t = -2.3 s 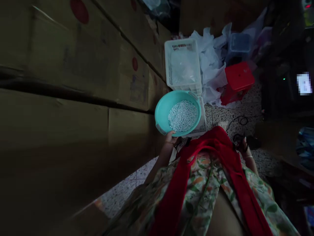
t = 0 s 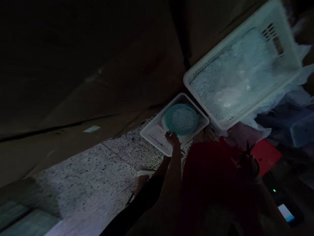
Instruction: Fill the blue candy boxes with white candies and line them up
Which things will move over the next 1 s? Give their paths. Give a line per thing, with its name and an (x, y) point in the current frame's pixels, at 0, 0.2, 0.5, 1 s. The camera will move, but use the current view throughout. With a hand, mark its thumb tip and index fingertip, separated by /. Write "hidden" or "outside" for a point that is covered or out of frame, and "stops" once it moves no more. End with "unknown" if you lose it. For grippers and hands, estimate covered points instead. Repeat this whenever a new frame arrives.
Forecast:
black scissors: (248, 159) (261, 169) (269, 141) (279, 103)
left hand: (175, 126)/(173, 125) (203, 109)/(201, 106) (247, 93)/(244, 76) (241, 105)/(237, 99)
right hand: (252, 155)/(239, 162) (267, 164)/(250, 171) unknown

